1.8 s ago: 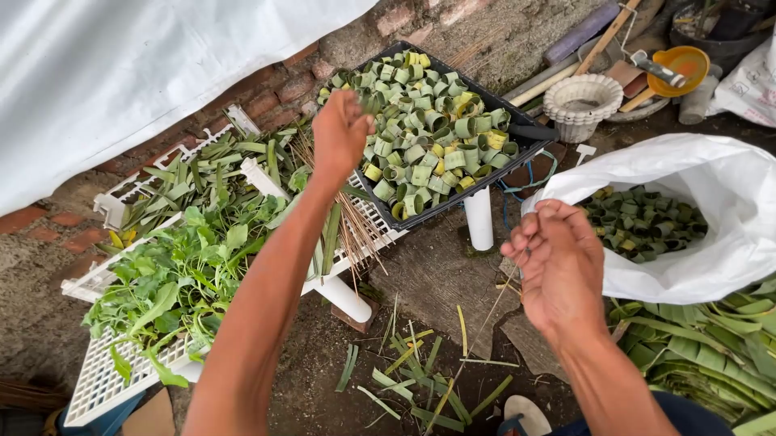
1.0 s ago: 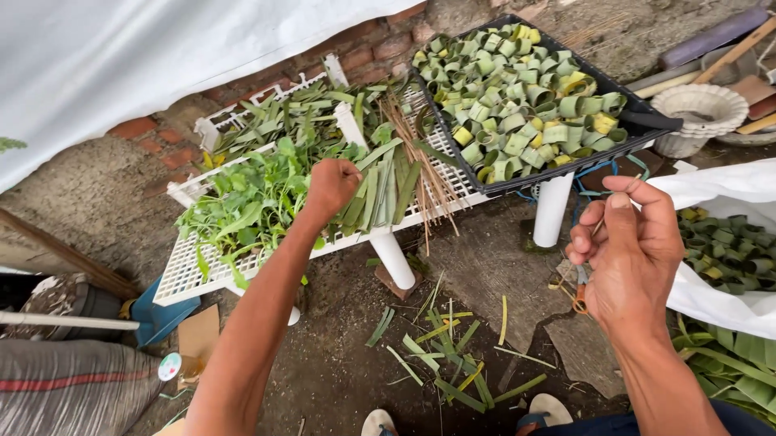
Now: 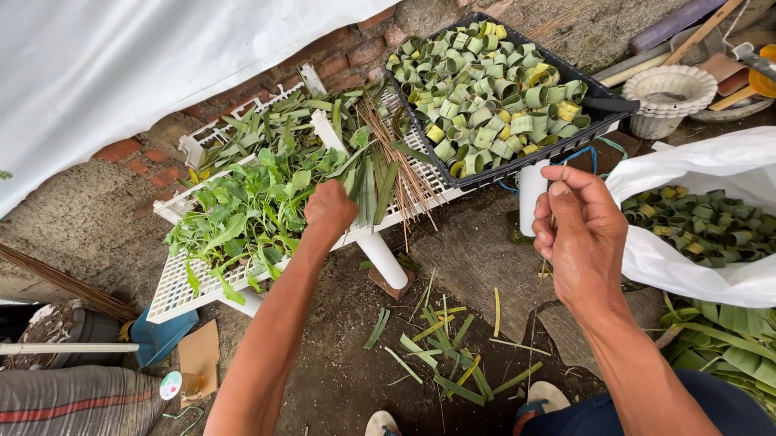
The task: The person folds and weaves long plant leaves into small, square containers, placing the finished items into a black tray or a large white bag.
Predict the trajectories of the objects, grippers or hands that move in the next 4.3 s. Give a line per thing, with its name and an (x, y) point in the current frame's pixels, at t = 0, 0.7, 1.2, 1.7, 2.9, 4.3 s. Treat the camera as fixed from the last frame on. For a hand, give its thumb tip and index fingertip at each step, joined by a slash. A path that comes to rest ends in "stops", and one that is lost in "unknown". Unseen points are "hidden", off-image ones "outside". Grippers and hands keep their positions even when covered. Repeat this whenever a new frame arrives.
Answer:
bunch of green leaf strips: (355, 184) (376, 188) (417, 258) (370, 260) (400, 282) (385, 270)
green leaf strip: hidden hidden hidden hidden (447, 283) (430, 276)
left hand: (345, 207)/(340, 208) (352, 207)/(360, 207) (376, 246)/(366, 215) (368, 233)/(385, 224) (440, 290)/(443, 293) (426, 278)/(419, 270)
right hand: (557, 188)/(544, 171) (495, 213)/(482, 210) (441, 272)/(427, 269) (431, 276)/(423, 270) (463, 248)/(454, 231) (446, 276)/(435, 267)

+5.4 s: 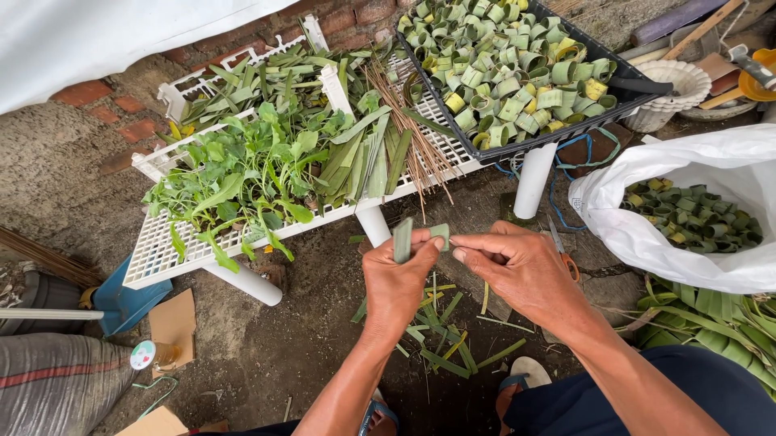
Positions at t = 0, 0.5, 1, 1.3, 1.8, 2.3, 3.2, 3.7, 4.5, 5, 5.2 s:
bunch of green leaf strips: (403, 242) (438, 253) (407, 248) (409, 251) (413, 252) (460, 254) (498, 230) (467, 11) (436, 225) (433, 230) (431, 219)
green leaf strip: (439, 236) (455, 232) (450, 236) (457, 246) (458, 250) (468, 240) hidden hidden hidden hidden hidden
green leaf strip: hidden hidden hidden hidden hidden hidden hidden hidden hidden (473, 249) (478, 228)
thin brown stick: hidden hidden hidden (600, 233) (605, 246) (603, 269) (546, 302) hidden hidden hidden hidden
left hand: (439, 244)/(436, 237) (451, 242)/(457, 233) (448, 244)/(449, 237) (451, 256)/(453, 250) (452, 258)/(455, 251) (459, 252)/(462, 238) (495, 222)/(508, 217) (489, 24)/outside (464, 227)/(456, 225) (474, 250)/(470, 249) (455, 226)/(463, 236)
right hand: (470, 255)/(455, 234) (478, 256)/(463, 241) (479, 251)/(462, 239) (480, 250)/(460, 246) (479, 249)/(464, 256) (472, 235)/(465, 238) (547, 195)/(533, 198) (555, 167)/(548, 162) (494, 206)/(507, 170) (503, 207)/(496, 189) (492, 211)/(487, 198)

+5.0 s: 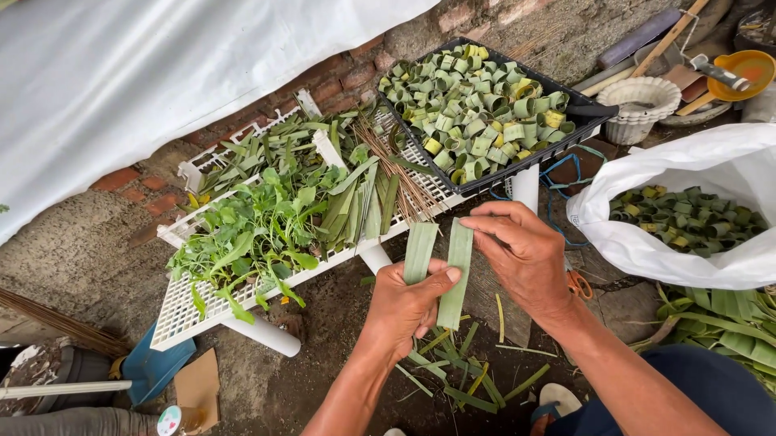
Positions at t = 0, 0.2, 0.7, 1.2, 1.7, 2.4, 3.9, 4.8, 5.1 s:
bunch of green leaf strips: (418, 260) (416, 251) (411, 251) (411, 256) (408, 259) (394, 270) (398, 267) (405, 271) (391, 268)
green leaf strip: (456, 272) (458, 253) (444, 251) (441, 256) (432, 275) (435, 280) (439, 279) (439, 279) (431, 277)
left hand: (457, 273)/(455, 273) (437, 254)/(448, 262) (436, 255)/(441, 236) (429, 260)/(434, 244) (423, 270)/(429, 259) (431, 271)/(434, 280) (417, 270)/(439, 264) (443, 284)/(438, 288) (430, 278)/(426, 281)
right hand: (475, 232)/(466, 217) (467, 237)/(460, 226) (448, 258)/(449, 237) (448, 262)/(447, 256) (443, 266)/(439, 225) (462, 249)/(449, 228) (439, 272)/(447, 270) (447, 277)/(451, 273) (447, 269)/(435, 266)

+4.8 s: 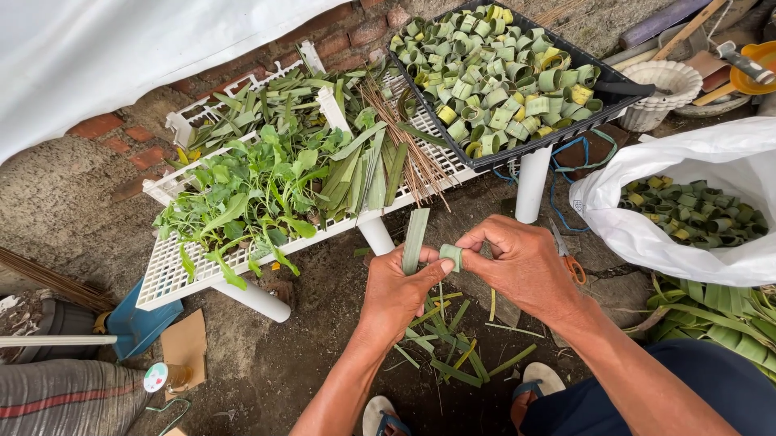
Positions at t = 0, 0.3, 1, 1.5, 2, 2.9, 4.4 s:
bunch of green leaf strips: (413, 246) (399, 242) (385, 237) (394, 239) (424, 246) (408, 241) (430, 228)
green leaf strip: (450, 257) (443, 254) (427, 243) (432, 236) (444, 236) (448, 237) (452, 217)
left hand: (452, 263)/(446, 266) (441, 255)/(436, 258) (428, 249)/(421, 241) (434, 246)/(426, 235) (444, 249)/(443, 242) (446, 249)/(448, 241) (444, 239)/(452, 231)
right hand: (459, 256)/(464, 252) (461, 248)/(448, 243) (466, 239)/(448, 226) (460, 248)/(445, 234) (464, 250)/(449, 238) (467, 249)/(461, 242) (469, 228)/(461, 223)

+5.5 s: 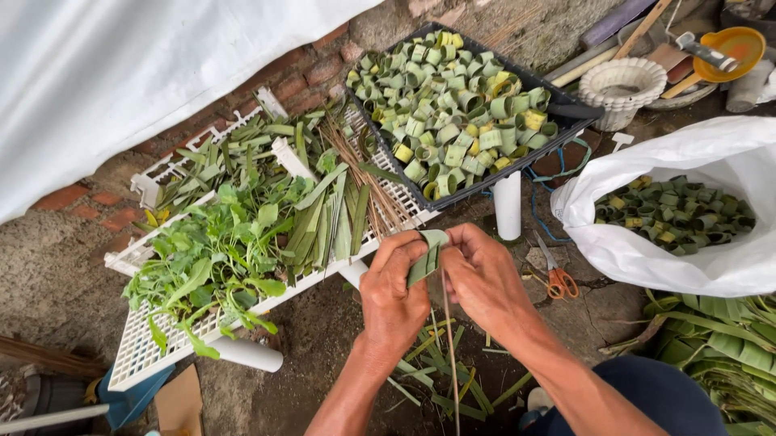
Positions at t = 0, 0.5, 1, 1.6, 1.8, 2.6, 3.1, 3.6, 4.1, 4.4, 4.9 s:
bunch of green leaf strips: (424, 260) (388, 137) (373, 164) (378, 256) (373, 288) (316, 278) (306, 279) (313, 285) (310, 288) (336, 299) (312, 285)
green leaf strip: hidden hidden hidden hidden hidden (350, 277) (341, 256) (335, 317) (342, 292) (365, 307) (357, 287)
thin brown stick: (450, 333) (499, 257) (472, 255) (434, 251) (428, 249) (405, 242) (397, 263) (388, 284) hidden hidden hidden
left hand: (419, 255)/(430, 254) (403, 140)/(410, 144) (385, 152)/(392, 143) (395, 269)/(394, 271) (392, 294)/(396, 291) (344, 287)/(348, 289) (336, 283)/(339, 282) (324, 296)/(356, 308) (335, 295)/(354, 292) (359, 322)/(374, 313) (339, 293)/(342, 273)
right hand: (448, 257)/(432, 260) (531, 202)/(510, 206) (512, 209)/(507, 200) (423, 251)/(418, 213) (400, 254)/(383, 228) (379, 247)/(389, 210) (361, 297)/(362, 280) (375, 290)/(352, 282) (383, 266)/(354, 262) (384, 259)/(369, 256) (373, 287)/(368, 271)

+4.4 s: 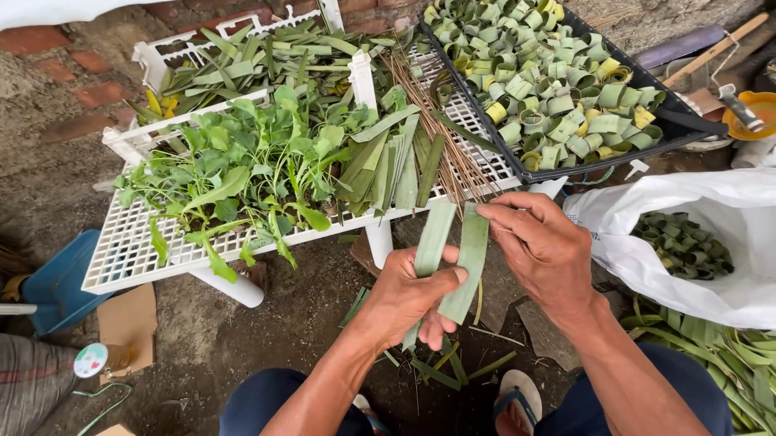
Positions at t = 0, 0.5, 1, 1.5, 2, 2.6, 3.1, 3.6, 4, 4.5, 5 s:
bunch of green leaf strips: (430, 248) (395, 227) (425, 242) (409, 230) (411, 228) (406, 223) (431, 241) (401, 232) (401, 233) (410, 226) (470, 253)
green leaf strip: (467, 264) (451, 241) (449, 250) (447, 252) (448, 250) (435, 234) (444, 234) (443, 241) (442, 244) (440, 236) hidden
thin brown stick: hidden hidden hidden hidden hidden hidden (576, 295) (581, 250) (578, 251) (576, 255) hidden
left hand: (461, 278)/(469, 272) (428, 243)/(431, 222) (433, 250)/(446, 228) (443, 243)/(447, 235) (447, 256)/(444, 253) (435, 237)/(430, 230) (441, 240)/(446, 236) (436, 254)/(446, 245) (434, 254)/(444, 247) (437, 251)/(443, 243) (446, 244)/(455, 236)
right hand: (500, 218)/(489, 211) (471, 245)/(469, 227) (463, 253)/(460, 241) (459, 253)/(454, 240) (461, 249)/(456, 236) (459, 253)/(450, 234) (454, 252)/(443, 240) (465, 243)/(450, 238) (461, 243)/(448, 243) (459, 242)/(445, 235) (469, 240)/(465, 239)

